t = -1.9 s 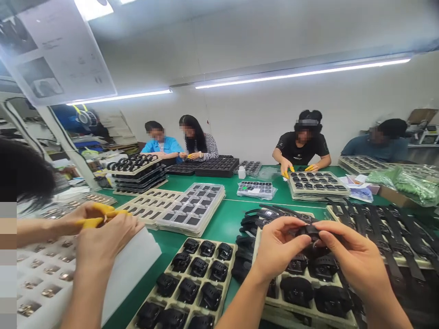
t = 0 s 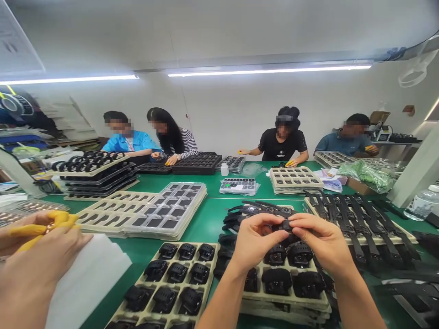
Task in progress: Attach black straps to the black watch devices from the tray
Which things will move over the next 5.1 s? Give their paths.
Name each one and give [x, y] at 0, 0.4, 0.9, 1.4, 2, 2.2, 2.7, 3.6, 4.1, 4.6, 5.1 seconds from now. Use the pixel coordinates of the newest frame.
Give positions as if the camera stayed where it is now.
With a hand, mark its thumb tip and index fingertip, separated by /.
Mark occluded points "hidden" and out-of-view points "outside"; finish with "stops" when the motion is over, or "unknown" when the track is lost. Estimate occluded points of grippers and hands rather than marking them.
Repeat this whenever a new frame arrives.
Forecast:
black smartwatch with strap: [287, 226] [290, 222] [287, 221] [287, 222] [291, 223] [290, 222] [287, 218] [299, 224] [298, 231] [269, 229] hidden
left hand: [289, 235]/[283, 222] [287, 229]/[285, 218] [286, 224]/[285, 215] [290, 229]/[287, 219] [292, 230]/[290, 219] [290, 228]/[286, 217] [287, 223]/[285, 217] [287, 228]/[296, 229] [284, 229]/[294, 233] [219, 216]/[224, 212] [207, 221]/[210, 217]
right hand: [293, 229]/[291, 229] [297, 223]/[294, 222] [295, 222]/[289, 217] [294, 222]/[290, 223] [297, 223]/[290, 220] [297, 221]/[292, 216] [287, 221]/[278, 207] [286, 221]/[284, 219] [296, 224]/[296, 227] [261, 222]/[259, 222] [245, 230]/[247, 231]

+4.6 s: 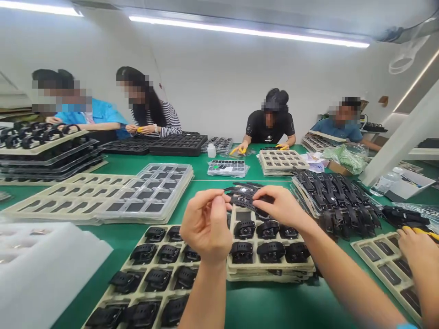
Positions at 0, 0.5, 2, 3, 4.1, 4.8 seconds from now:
black smartwatch with strap: hidden hidden [262, 229] [283, 201] [276, 200] [280, 199]
left hand: [218, 198]/[224, 194] [205, 204]/[209, 199] [275, 204]/[276, 204] [280, 209]/[282, 199] unknown
right hand: [256, 203]/[254, 203] [238, 211]/[239, 212] [308, 221]/[314, 198] [294, 192]/[294, 212] [295, 200]/[284, 182] [283, 206]/[286, 203]

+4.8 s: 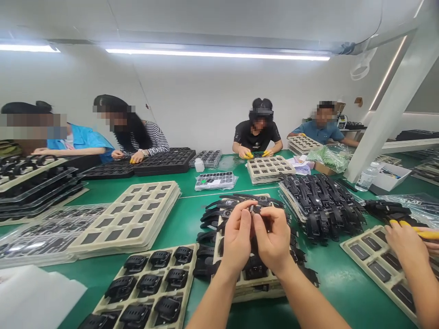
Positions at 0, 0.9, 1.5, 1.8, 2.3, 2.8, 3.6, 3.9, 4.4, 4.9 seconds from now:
black smartwatch with strap: [255, 211] [253, 211] [252, 212] [242, 211] [239, 209] [249, 209] [268, 245] [270, 245] [264, 250] [263, 251]
left hand: [246, 208]/[256, 205] [245, 210]/[255, 204] [246, 210]/[258, 205] [237, 206]/[248, 203] [239, 208]/[240, 200] [250, 211]/[255, 204] [272, 221]/[281, 235] [272, 221]/[284, 233] [268, 220]/[277, 235] [267, 221]/[277, 236]
right hand: [258, 217]/[261, 214] [256, 218]/[258, 217] [253, 221]/[255, 219] [247, 223]/[242, 214] [248, 225]/[244, 217] [250, 224]/[249, 217] [274, 196]/[268, 201] [279, 195]/[271, 197] [268, 201]/[263, 209] [269, 200]/[265, 208]

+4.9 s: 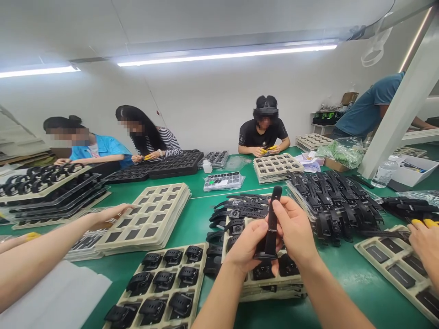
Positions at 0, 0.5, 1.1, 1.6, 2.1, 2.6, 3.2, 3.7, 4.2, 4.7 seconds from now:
black smartwatch with strap: [268, 252] [275, 245] [272, 218] [271, 216] [248, 211] [263, 211] [267, 213] [261, 220] [264, 218] [271, 221]
left hand: [271, 222]/[282, 237] [275, 221]/[286, 229] [270, 231]/[276, 222] [269, 227]/[277, 226] [244, 208]/[243, 202] [245, 215]/[255, 204] [265, 215]/[263, 205] [264, 216]/[267, 210] [272, 224]/[275, 214] [275, 230]/[274, 217]
right hand: [272, 200]/[269, 208] [275, 201]/[270, 205] [279, 201]/[272, 207] [273, 203]/[265, 210] [256, 226]/[248, 204] [265, 214]/[263, 218] [269, 211]/[265, 212] [266, 218]/[261, 210] [271, 216]/[260, 206] [282, 217]/[273, 215]

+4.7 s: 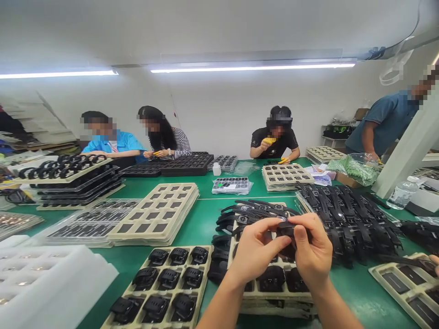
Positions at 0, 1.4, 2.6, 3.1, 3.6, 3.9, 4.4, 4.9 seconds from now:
black smartwatch with strap: [286, 229] [282, 225] [279, 217] [279, 220] [281, 219] [286, 227] [283, 227] [280, 228]
black screen sticker with white back: hidden hidden hidden hidden hidden [277, 247] [280, 240] [269, 234]
left hand: [290, 239]/[288, 226] [282, 227]/[278, 220] [279, 221]/[276, 213] [280, 224]/[277, 215] [278, 221]/[280, 214] [279, 224]/[287, 222] [278, 220]/[278, 217] [266, 210]/[269, 213]
right hand: [298, 227]/[289, 224] [289, 222]/[284, 222] [286, 219]/[280, 215] [285, 223]/[282, 220] [284, 219]/[273, 209] [291, 217]/[279, 215] [289, 211]/[280, 213] [281, 231]/[279, 213]

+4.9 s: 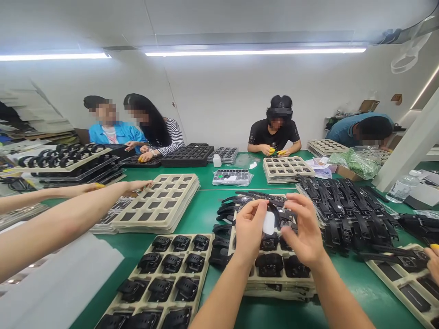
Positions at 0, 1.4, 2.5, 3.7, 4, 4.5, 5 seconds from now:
black smartwatch with strap: [280, 218] [282, 215] [273, 208] [277, 211] [277, 209] [268, 208] [279, 214]
black screen sticker with white back: [269, 223] [285, 218] [295, 210] [279, 213] hidden hidden hidden
left hand: [266, 201]/[269, 203] [281, 214]/[287, 215] [282, 218]/[276, 195] [283, 225]/[280, 197] [283, 217]/[280, 200] [261, 206]/[260, 199] [276, 216]/[275, 210]
right hand: [281, 220]/[280, 204] [291, 212]/[284, 207] [299, 204]/[297, 204] [284, 210]/[283, 209] [284, 210]/[283, 209] [284, 203]/[277, 223] [290, 210]/[280, 205]

